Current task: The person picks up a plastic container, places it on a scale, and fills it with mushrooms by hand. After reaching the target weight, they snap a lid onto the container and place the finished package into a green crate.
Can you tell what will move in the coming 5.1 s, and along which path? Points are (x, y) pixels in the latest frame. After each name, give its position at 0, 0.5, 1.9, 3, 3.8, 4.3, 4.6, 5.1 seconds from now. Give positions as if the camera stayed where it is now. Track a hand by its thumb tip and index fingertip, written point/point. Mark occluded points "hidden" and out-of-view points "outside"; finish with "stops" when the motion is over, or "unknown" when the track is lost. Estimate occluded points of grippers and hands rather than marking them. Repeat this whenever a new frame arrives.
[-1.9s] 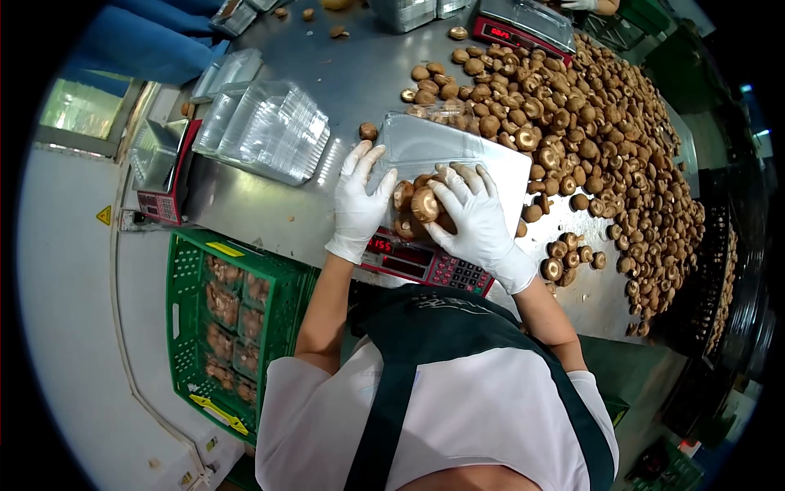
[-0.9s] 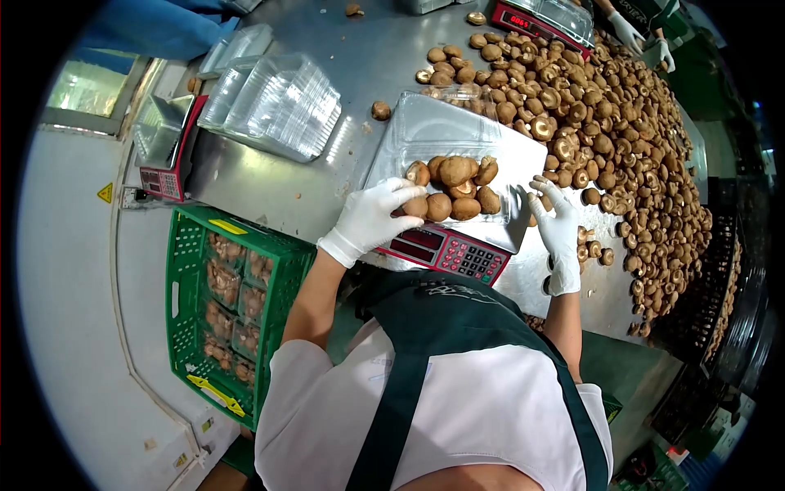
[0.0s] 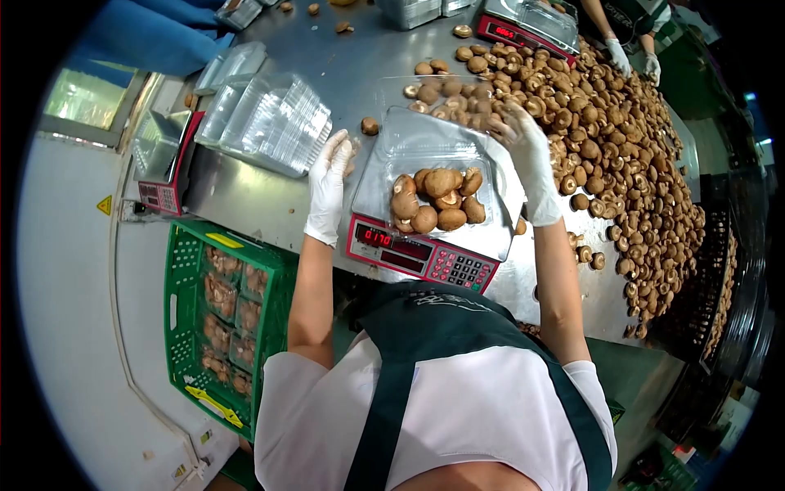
clear plastic clamshell container: (438, 193) (437, 197) (436, 196) (331, 292) (211, 259) (201, 264) (201, 264) hidden
left hand: (346, 144)/(344, 134) (390, 230)/(385, 219) (401, 199)/(391, 190) (318, 292)/(313, 265) (201, 267)/(205, 270) (197, 175)/(186, 170) (295, 122)/(288, 107) (307, 100)/(289, 85)
right hand: (518, 115)/(505, 105) (491, 222)/(493, 212) (484, 206)/(488, 198) (377, 319)/(366, 285) unknown

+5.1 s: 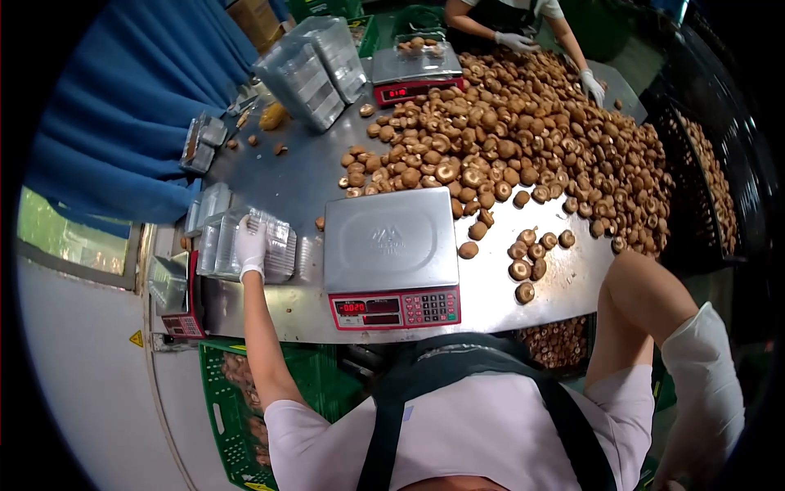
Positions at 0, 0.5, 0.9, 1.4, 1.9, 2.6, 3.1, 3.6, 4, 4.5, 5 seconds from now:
clear plastic clamshell container: (261, 243) (257, 243) (261, 243) (263, 244) (334, 218) (388, 246) stops
handful of brown mushrooms: hidden hidden (552, 246) (552, 246) (552, 246) (534, 257) (535, 228) (535, 205) (538, 203) (530, 208) (511, 200)
left hand: (263, 222)/(248, 215) (247, 239)/(241, 235) (239, 233)/(231, 237) (215, 234)/(211, 238) (329, 241)/(326, 235) (529, 300)/(525, 253) (531, 238)/(520, 204) (536, 231)/(526, 189) (541, 229)/(522, 188) (535, 234)/(526, 192) (516, 232)/(503, 178)

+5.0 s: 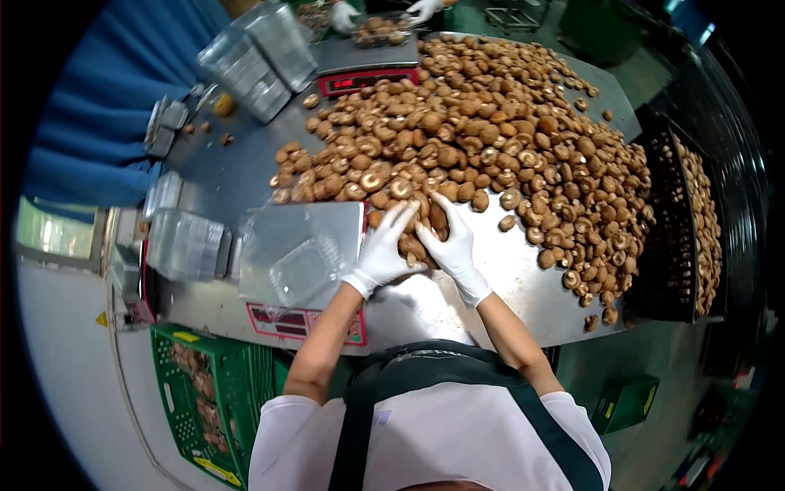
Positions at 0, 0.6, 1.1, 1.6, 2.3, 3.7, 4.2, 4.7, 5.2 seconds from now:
clear plastic clamshell container: (300, 265) (300, 265) (300, 265) (300, 265) (296, 270) (289, 274) (256, 356) (187, 388) (182, 353)
handful of brown mushrooms: (420, 231) (277, 274) (273, 279) (284, 281) (285, 276) (283, 276) (257, 356) (190, 384) (184, 352)
brown shiitake mushroom: hidden hidden (427, 204) (456, 214) (297, 258) hidden hidden hidden hidden
left hand: (424, 267)/(415, 204) (284, 304)/(268, 257) (218, 268)/(212, 252) (291, 254)/(283, 230) (269, 283)/(267, 265) (274, 318)/(269, 310) (242, 352)/(223, 333) (180, 402)/(184, 385) (172, 353)/(168, 359)
right hand: (417, 226)/(435, 195) (283, 250)/(289, 244) (416, 210)/(428, 193) (444, 222)/(461, 207) (305, 269)/(305, 247) (340, 284)/(341, 278) (282, 322)/(268, 320) (259, 376)/(254, 372) (280, 335)/(281, 329)

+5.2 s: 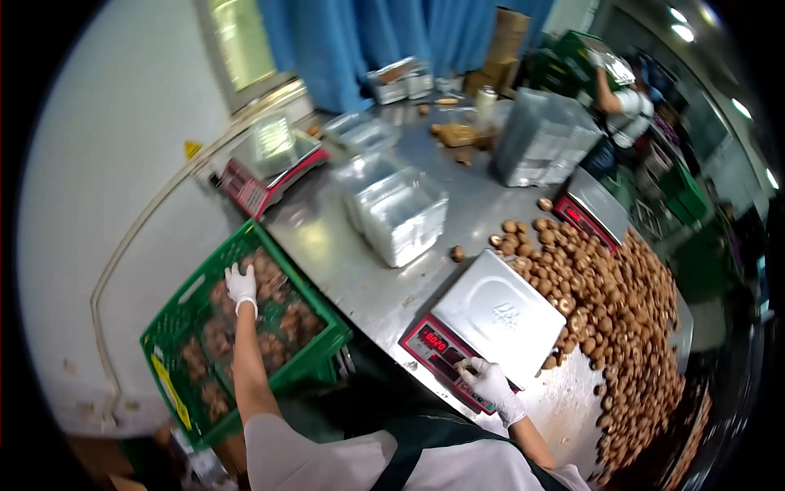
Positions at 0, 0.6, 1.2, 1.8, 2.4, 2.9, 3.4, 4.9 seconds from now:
clear plastic clamshell container: (261, 276) hidden hidden hidden hidden hidden (347, 335) (347, 335)
clear plastic clamshell container: hidden (406, 214) (476, 211) (497, 313) stops
handful of brown mushrooms: hidden hidden hidden hidden (619, 344) (581, 380) (585, 395) (564, 403)
left hand: (252, 266)/(236, 263) (411, 214)/(404, 214) (492, 245)/(493, 235) (596, 345)/(600, 325) (612, 355)/(621, 334) (557, 396)/(573, 375) (577, 385)/(590, 364) (553, 375)/(564, 365)
right hand: (459, 371)/(459, 366) (521, 400)/(520, 395) (554, 417)/(551, 414) (619, 372)/(627, 364) (622, 344)/(632, 338) (576, 394)/(592, 381) (597, 405)/(611, 394) (577, 415)/(581, 403)

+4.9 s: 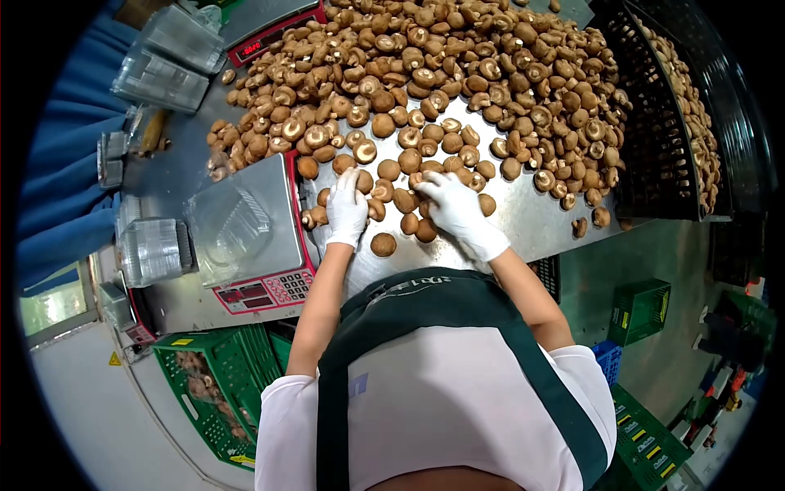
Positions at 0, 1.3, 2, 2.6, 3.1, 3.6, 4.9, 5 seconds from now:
handful of brown mushrooms: (402, 205) (423, 202) (395, 231) (390, 236) (403, 227) (416, 223) (375, 206) (366, 205)
left hand: (357, 193)/(357, 171) (411, 221)/(407, 199) (378, 256)/(352, 219) (380, 252)/(359, 214) (380, 268)/(350, 225) (399, 257)/(366, 204) (392, 235)/(366, 180) (386, 235)/(361, 180)
right hand: (433, 203)/(421, 186) (459, 195)/(471, 168) (425, 178)/(439, 149) (391, 194)/(375, 174) (539, 268)/(547, 232) (465, 236)/(491, 180) unknown

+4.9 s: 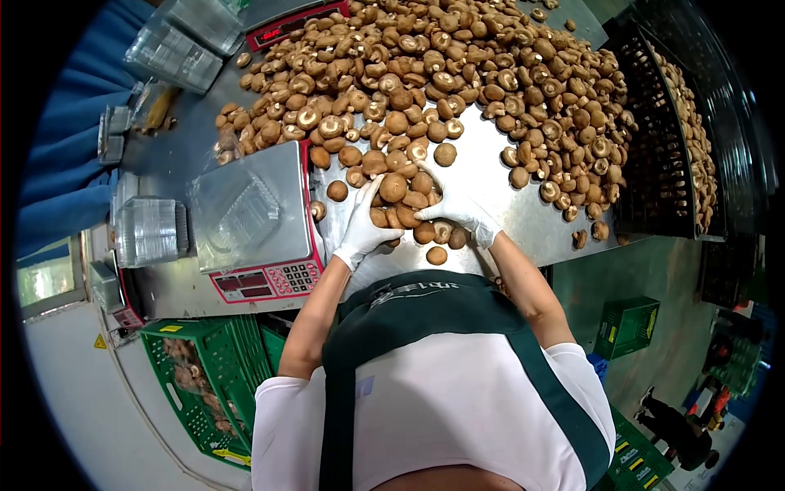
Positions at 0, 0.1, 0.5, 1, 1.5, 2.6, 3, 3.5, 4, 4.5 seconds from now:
handful of brown mushrooms: (402, 199) (396, 197) (259, 180) (173, 245) (133, 268) (133, 268) (133, 268) (133, 268) (133, 268) (176, 254)
brown shiitake mushroom: hidden hidden hidden hidden hidden (273, 206) (277, 183) (338, 111) hidden hidden
left hand: (403, 232)/(381, 175) (398, 232)/(377, 175) (316, 216)/(282, 153) (227, 253)/(201, 208) (191, 224)/(180, 205) (200, 179)/(196, 162) (226, 209)/(206, 158) (170, 198)/(178, 195) (147, 244)/(155, 223) (218, 273)/(207, 265)

